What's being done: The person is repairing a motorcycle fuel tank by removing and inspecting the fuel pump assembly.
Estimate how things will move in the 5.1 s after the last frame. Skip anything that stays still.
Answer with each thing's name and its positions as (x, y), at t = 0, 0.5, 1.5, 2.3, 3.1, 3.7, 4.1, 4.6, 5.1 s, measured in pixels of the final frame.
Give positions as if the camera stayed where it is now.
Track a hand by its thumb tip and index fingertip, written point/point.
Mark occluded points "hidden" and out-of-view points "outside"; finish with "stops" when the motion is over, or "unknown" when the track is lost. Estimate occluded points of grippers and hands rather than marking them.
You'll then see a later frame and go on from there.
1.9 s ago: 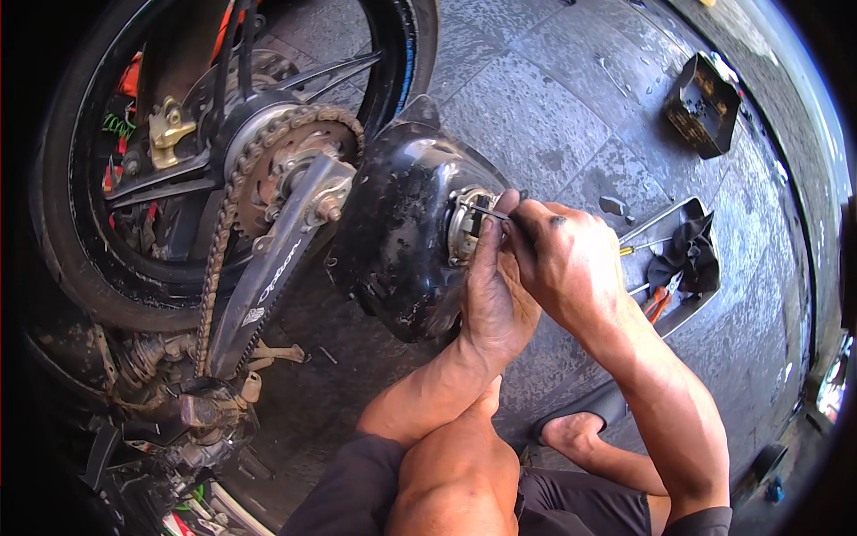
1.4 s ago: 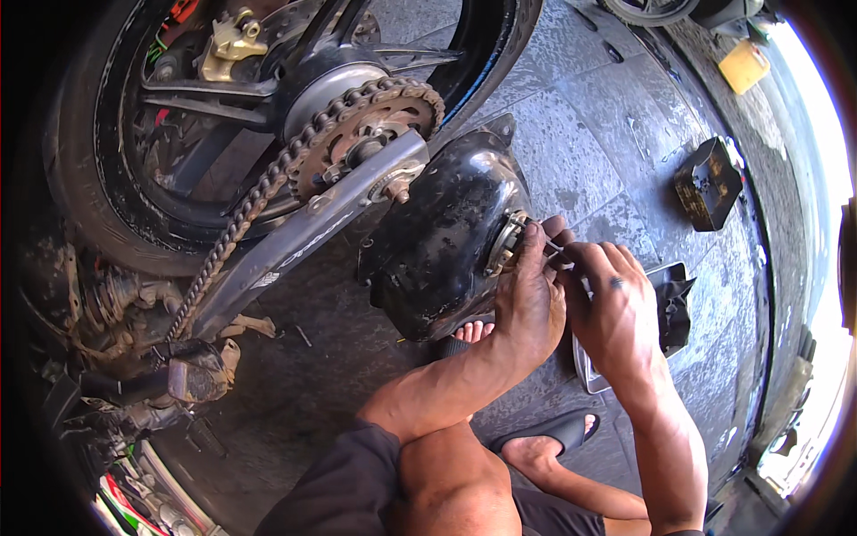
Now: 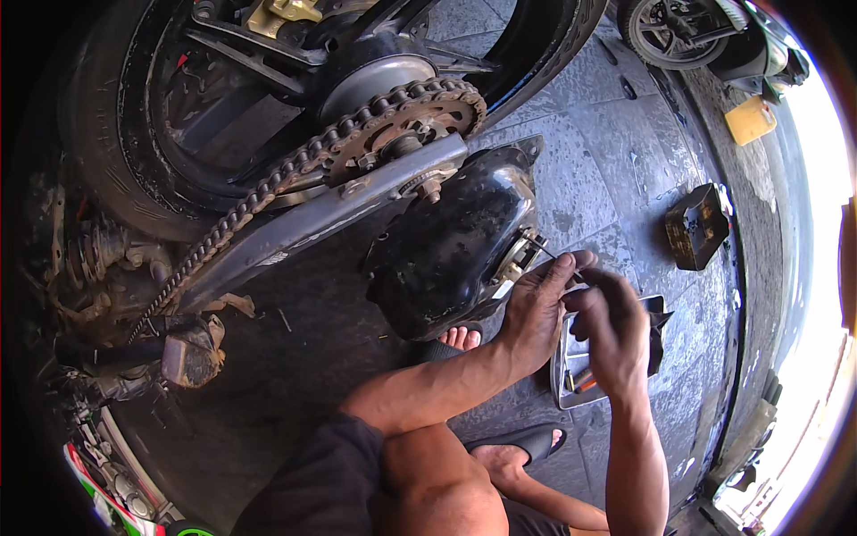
L-shaped metal hex key: (558, 261) (564, 259) (563, 271) (558, 269) (557, 261) (559, 264) (560, 270) (559, 268) (538, 312)
left hand: (560, 259)/(582, 262) (559, 254)/(580, 257) (549, 256)/(569, 259) (546, 256)/(560, 256) (543, 250)/(559, 253) (544, 252)/(559, 254) (541, 251)/(557, 254) (548, 260)/(566, 264) (516, 299)/(542, 303)
right hand: (591, 281)/(585, 271) (589, 285)/(600, 259) (593, 271)/(567, 287) (594, 280)/(591, 271) (581, 282)/(576, 276) (583, 280)/(599, 262) (575, 294)/(592, 286) (587, 300)/(589, 282) (569, 337)/(572, 323)

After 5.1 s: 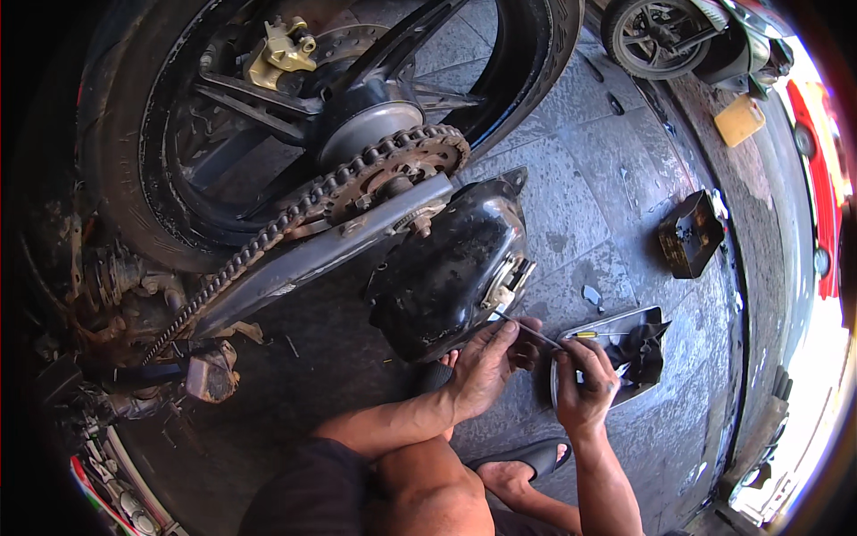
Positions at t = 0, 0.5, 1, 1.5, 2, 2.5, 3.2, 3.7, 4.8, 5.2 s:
left hand: (511, 321)/(537, 324) (500, 321)/(523, 321) (516, 317)/(518, 327) (520, 326)/(528, 332) (517, 316)/(530, 330) (513, 316)/(522, 332) (503, 312)/(519, 321) (490, 306)/(514, 315) (509, 304)/(528, 312) (505, 300)/(521, 311)
right hand: (564, 354)/(565, 341) (555, 359)/(554, 345) (547, 370)/(576, 333) (566, 337)/(555, 343) (543, 358)/(552, 348) (536, 365)/(555, 346) (542, 345)/(553, 353) (554, 329)/(537, 357) (547, 337)/(552, 341) (551, 330)/(539, 351)

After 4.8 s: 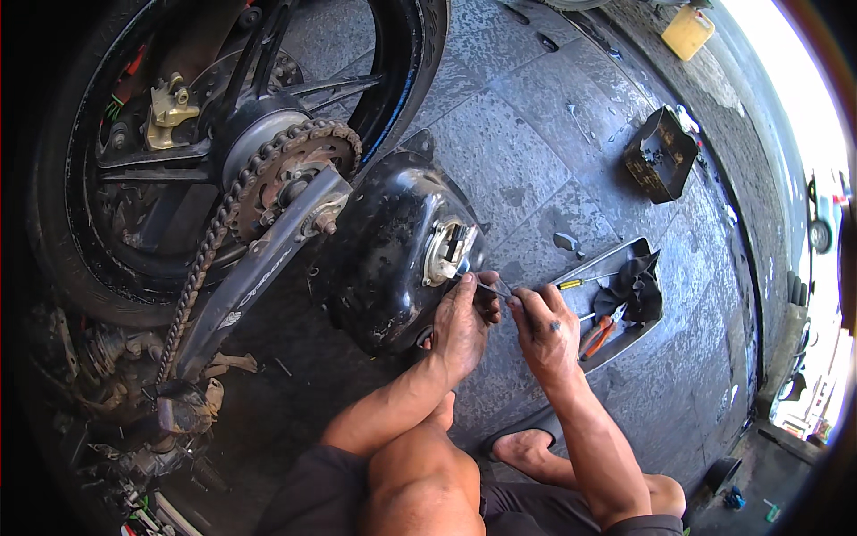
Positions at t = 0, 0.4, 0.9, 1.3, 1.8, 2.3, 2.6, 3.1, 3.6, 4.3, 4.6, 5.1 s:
L-shaped metal hex key: (490, 288) (492, 294) (487, 291) (484, 292) (484, 292) (492, 293) (508, 279) (510, 258) (506, 246) stops
left hand: (466, 272)/(491, 276) (461, 270)/(484, 276) (458, 271)/(479, 275) (453, 271)/(472, 275) (452, 270)/(470, 275) (456, 272)/(475, 275) (488, 266)/(504, 266) (487, 244)/(499, 240) (502, 244)/(516, 238) (499, 235)/(515, 238) (492, 236)/(508, 238) (489, 233)/(506, 234)
right hand: (514, 299)/(522, 301) (521, 289)/(514, 313) (512, 292)/(506, 321) (496, 323)/(512, 302) (515, 280)/(509, 301) (513, 314)/(516, 295) (528, 306)/(528, 289) (530, 278)/(530, 265) (538, 250)/(527, 257) (536, 238)/(522, 238) (531, 265)/(544, 244) (531, 241)/(528, 272)

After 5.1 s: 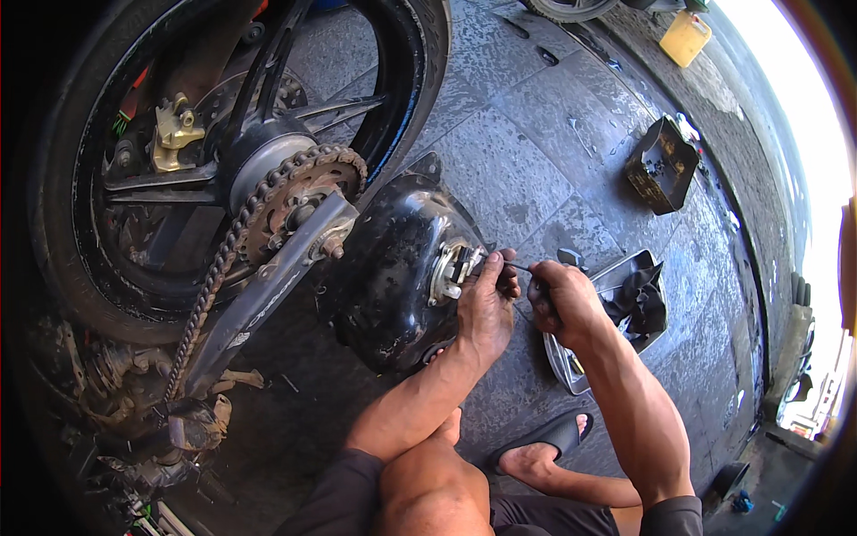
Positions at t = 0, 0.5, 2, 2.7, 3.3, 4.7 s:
black fuel tank with pump assembly: (399, 271) (399, 271) (399, 265) (402, 259) (407, 250) (407, 262)
L-shaped metal hex key: (514, 265) (513, 295) (455, 297) (450, 307) hidden (448, 253)
left hand: (492, 252)/(508, 253) (493, 274)/(510, 281) (407, 314)/(401, 303) (418, 306)/(397, 262) (425, 253)/(420, 219) (413, 178)/(409, 149)
right hand: (533, 259)/(531, 290) (514, 328)/(517, 283) (459, 305)/(462, 300) (462, 290)/(450, 298) (470, 273)/(460, 279) (454, 262)/(465, 259)

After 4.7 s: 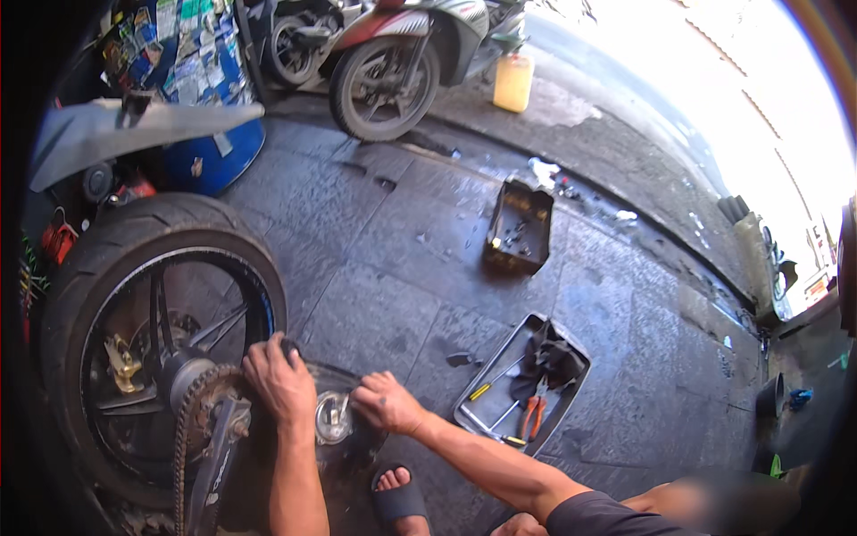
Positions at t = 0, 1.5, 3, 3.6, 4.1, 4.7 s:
black fuel tank with pump assembly: (328, 413) (347, 444) (371, 455) (390, 465) (399, 466) (409, 458)
L-shaped metal hex key: (345, 399) (390, 474) (407, 487) (427, 484) (434, 493) (439, 505)
left hand: (291, 354)/(278, 334) (333, 399)/(332, 389) (365, 419)/(362, 399) (385, 430)/(381, 409) (393, 436)/(388, 414) (402, 446)/(396, 423)
right hand: (353, 405)/(361, 400) (395, 478)/(390, 476) (413, 481)/(408, 480) (429, 453)/(419, 466) (431, 460)/(423, 468) (417, 492)/(421, 477)

